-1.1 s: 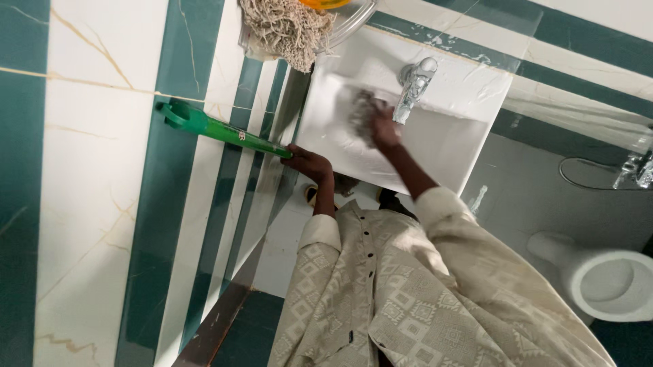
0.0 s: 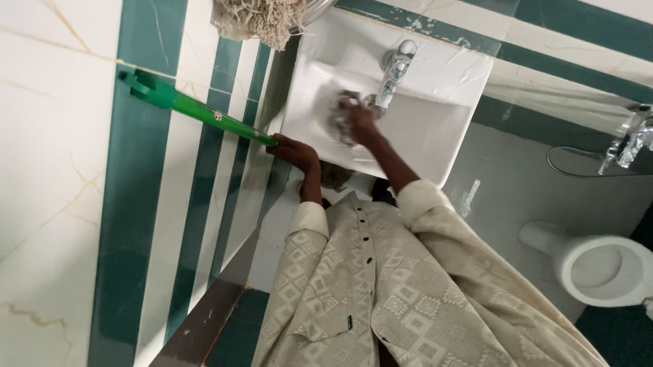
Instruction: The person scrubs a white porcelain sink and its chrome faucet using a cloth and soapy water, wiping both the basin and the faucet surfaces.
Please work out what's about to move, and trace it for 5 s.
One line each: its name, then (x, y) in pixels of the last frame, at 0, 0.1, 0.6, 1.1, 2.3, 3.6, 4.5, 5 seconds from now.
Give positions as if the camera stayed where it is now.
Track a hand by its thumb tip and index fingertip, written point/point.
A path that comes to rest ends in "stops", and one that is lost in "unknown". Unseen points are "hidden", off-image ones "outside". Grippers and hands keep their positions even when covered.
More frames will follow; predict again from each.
green-handled mop: (240, 128) (240, 128) (250, 127) (239, 185) (248, 206) (230, 187) (238, 124) (238, 124)
soapy grey scrubbing cloth: (344, 116) (312, 117) (304, 119) (390, 136) (374, 145) (377, 161) (373, 151) (431, 168)
left hand: (276, 136)/(273, 140) (276, 137)/(274, 139) (281, 136)/(275, 131) (264, 170)/(267, 172) (270, 185)/(272, 191) (252, 168)/(253, 165) (287, 166)/(279, 163) (339, 227)/(337, 224)
right hand: (338, 116)/(345, 97) (313, 121)/(314, 101) (305, 135)/(302, 113) (373, 138)/(382, 114) (375, 152)/(382, 133) (372, 169)/(381, 151) (368, 159)/(374, 146) (445, 184)/(420, 155)

